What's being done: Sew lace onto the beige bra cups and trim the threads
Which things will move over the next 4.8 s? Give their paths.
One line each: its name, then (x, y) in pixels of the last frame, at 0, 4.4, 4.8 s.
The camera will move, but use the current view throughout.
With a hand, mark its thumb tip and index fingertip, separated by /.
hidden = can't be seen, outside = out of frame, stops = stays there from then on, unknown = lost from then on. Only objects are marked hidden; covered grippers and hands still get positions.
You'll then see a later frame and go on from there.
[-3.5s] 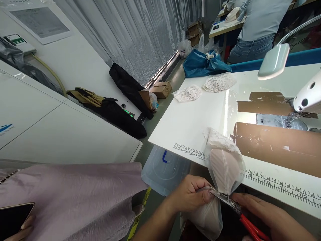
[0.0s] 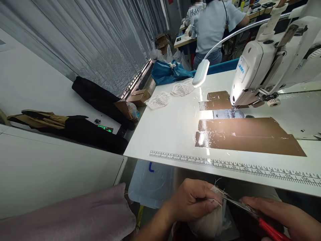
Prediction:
beige bra cup with white lace: (208, 214) (167, 127) (167, 127)
left hand: (220, 206)/(229, 209) (247, 185)/(254, 175) (229, 193)/(232, 180)

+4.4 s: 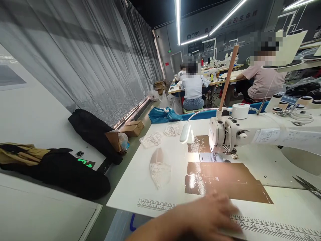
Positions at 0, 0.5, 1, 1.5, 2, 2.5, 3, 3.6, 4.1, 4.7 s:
beige bra cup with white lace: hidden outside (225, 234) (217, 210) (213, 195) (210, 189) (207, 207) (208, 212) (216, 215) (216, 209)
left hand: outside/(241, 229) outside/(224, 239) outside/(211, 201) (213, 217)/(219, 215) (201, 204)/(204, 194) (218, 212)/(213, 210) (209, 216)/(208, 198) (207, 203)/(208, 206) (214, 202)/(213, 210) (217, 191)/(211, 200)

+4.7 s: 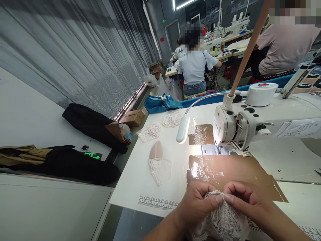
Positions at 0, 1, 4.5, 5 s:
beige bra cup with white lace: (160, 164) (160, 164) (220, 215) (226, 223)
beige bra cup with white lace: (222, 218) (215, 171) (156, 170) (156, 170)
left hand: (223, 198)/(216, 203) (219, 168)/(223, 168) (197, 209)/(202, 206) (210, 235)/(205, 183)
right hand: (222, 195)/(228, 204) (235, 170)/(224, 171) unknown

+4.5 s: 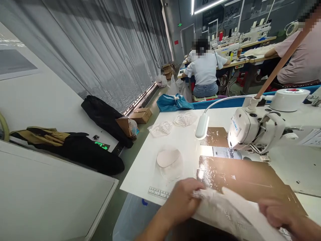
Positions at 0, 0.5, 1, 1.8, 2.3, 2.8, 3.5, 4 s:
beige bra cup with white lace: (233, 213) (242, 219) (236, 212) (246, 211) (238, 221) (238, 220) (248, 222) (204, 171)
left hand: (208, 204)/(214, 202) (226, 226)/(219, 180) (207, 190)/(216, 199) (217, 214)/(212, 195) (242, 229)/(237, 218) (242, 212)/(237, 208) (249, 211)/(242, 211) (194, 154)/(189, 163)

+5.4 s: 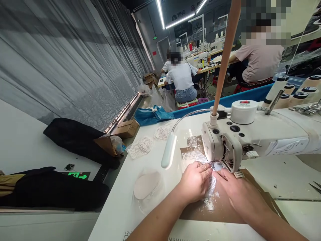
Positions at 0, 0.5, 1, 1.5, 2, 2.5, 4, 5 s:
beige bra cup with white lace: (202, 171) (199, 169) (212, 208) (215, 211) (211, 200) (206, 182) (200, 183) (201, 182)
left hand: (210, 178)/(215, 172) (207, 173)/(211, 165) (209, 223)/(223, 227) (215, 198)/(217, 181) (214, 189)/(213, 170) (209, 193)/(213, 183) (212, 196)/(221, 191) (210, 192)/(217, 179)
right hand: (235, 183)/(214, 172) (234, 185)/(214, 176) (230, 186)/(220, 184) (230, 187)/(218, 183) (231, 181)/(217, 175) (234, 182)/(221, 176) (236, 195)/(222, 192) (236, 194)/(222, 192)

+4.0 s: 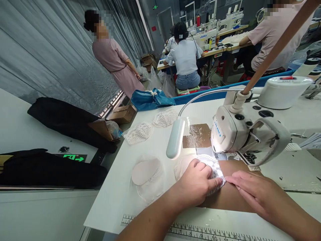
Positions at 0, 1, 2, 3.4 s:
beige bra cup with white lace: (201, 171) (202, 171) (194, 152) (204, 180)
left hand: (213, 185)/(224, 180) (212, 181)/(219, 168) (206, 164)/(216, 159) (208, 174)/(208, 173)
right hand: (239, 185)/(224, 181) (238, 183)/(223, 181) (233, 171)/(217, 161) (233, 176)/(217, 167)

